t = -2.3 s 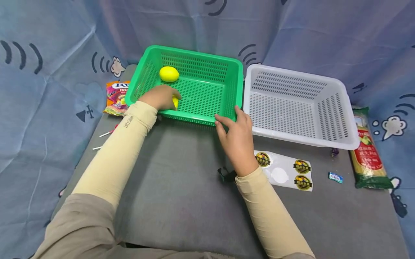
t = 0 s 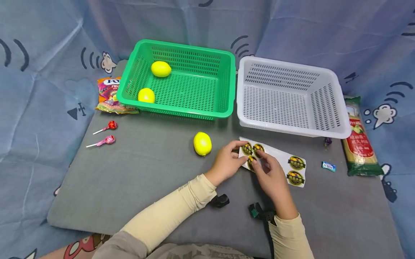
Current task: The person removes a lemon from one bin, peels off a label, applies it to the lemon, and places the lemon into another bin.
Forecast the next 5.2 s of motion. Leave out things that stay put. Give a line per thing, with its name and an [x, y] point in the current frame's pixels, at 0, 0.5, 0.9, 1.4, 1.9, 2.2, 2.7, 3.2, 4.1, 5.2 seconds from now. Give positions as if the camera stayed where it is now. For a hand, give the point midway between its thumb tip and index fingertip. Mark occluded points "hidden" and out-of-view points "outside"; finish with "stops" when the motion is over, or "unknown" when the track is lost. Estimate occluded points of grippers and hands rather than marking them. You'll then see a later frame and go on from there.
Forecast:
yellow lemon: [202, 143] [202, 143] [201, 147] [199, 144] [210, 147] [214, 149] [216, 149] [216, 149] [221, 149] [214, 143]
round black and gold sticker: [247, 149] [253, 152] [267, 150] [245, 148] [217, 152] [219, 152] [213, 149] [209, 150] [216, 147] [212, 141]
left hand: [254, 150] [256, 152] [225, 147] [211, 146] [220, 152] [224, 154] [218, 139] [218, 140] [229, 145] [221, 138]
right hand: [263, 155] [265, 155] [277, 156] [259, 154] [232, 154] [232, 152] [231, 148] [229, 146] [232, 143] unknown

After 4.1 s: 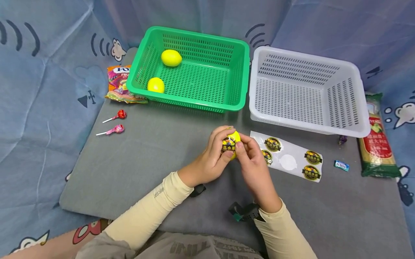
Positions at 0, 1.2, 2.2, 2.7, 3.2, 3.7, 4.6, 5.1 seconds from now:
yellow lemon: [231, 145] [225, 138] [282, 93] [271, 96] stops
yellow lemon: [156, 86] [156, 86] [156, 86] [156, 86] [156, 86] [163, 87] [202, 138] [205, 138]
round black and gold sticker: [228, 145] [224, 138] [256, 111] [272, 98] stops
left hand: [240, 141] [232, 134] [306, 87] [241, 136] [189, 99] [179, 88] [219, 139] [258, 153]

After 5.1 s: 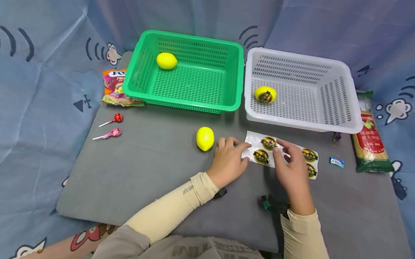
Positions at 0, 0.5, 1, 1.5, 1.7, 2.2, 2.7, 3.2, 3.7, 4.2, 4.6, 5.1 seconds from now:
yellow lemon: [205, 138] [205, 138] [205, 138] [204, 138] [204, 141] [221, 146] [221, 148] [224, 145] [214, 140] [213, 140] [210, 138] [224, 119]
round black and gold sticker: [261, 156] [261, 156] [266, 155] [275, 155] [256, 152] [228, 150] [223, 149] [226, 146] [212, 138] [211, 139] [207, 140] [223, 116]
left hand: [256, 152] [266, 149] [268, 150] [229, 139] [218, 140] [232, 146] [226, 137] [222, 132] [220, 132] [225, 134] [223, 135] [238, 112]
right hand: [281, 144] [278, 154] [278, 157] [284, 156] [267, 152] [238, 149] [245, 143] [228, 140] [233, 143] [227, 143] [248, 132] [300, 117]

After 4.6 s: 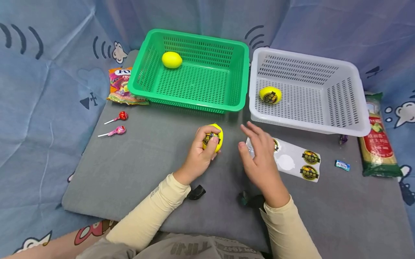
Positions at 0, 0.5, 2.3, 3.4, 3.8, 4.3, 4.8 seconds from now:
yellow lemon: [213, 138] [227, 119] [302, 107] stops
yellow lemon: [172, 60] [172, 60] [172, 60] [204, 137] [211, 145] stops
round black and gold sticker: [210, 140] [226, 117] [298, 108] stops
round black and gold sticker: [273, 145] [273, 145] [273, 145] [273, 145] [273, 145] [273, 145] [263, 157]
white sticker backing sheet: [283, 156] [283, 156] [283, 156] [283, 156] [283, 156] [286, 157] [274, 163]
left hand: [226, 135] [242, 113] unknown
right hand: [251, 133] [306, 118] [228, 108] [228, 108] [244, 110] [288, 161] [281, 161]

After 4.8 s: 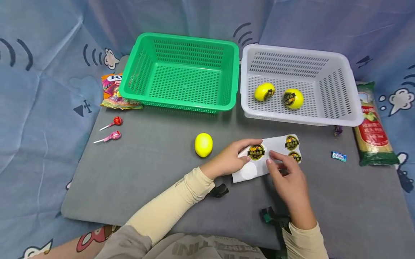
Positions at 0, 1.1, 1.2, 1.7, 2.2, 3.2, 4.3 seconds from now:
yellow lemon: [204, 145] [217, 143] [218, 143] [221, 144] [222, 149] [216, 146] [204, 143]
round black and gold sticker: [256, 152] [228, 144] [226, 145] [227, 147] [223, 152] [215, 143] [200, 138]
left hand: [263, 149] [228, 144] [229, 144] [226, 137] [225, 139] [223, 138] [215, 136]
right hand: [276, 156] [243, 144] [241, 144] [242, 138] [236, 141] [233, 143] [218, 148]

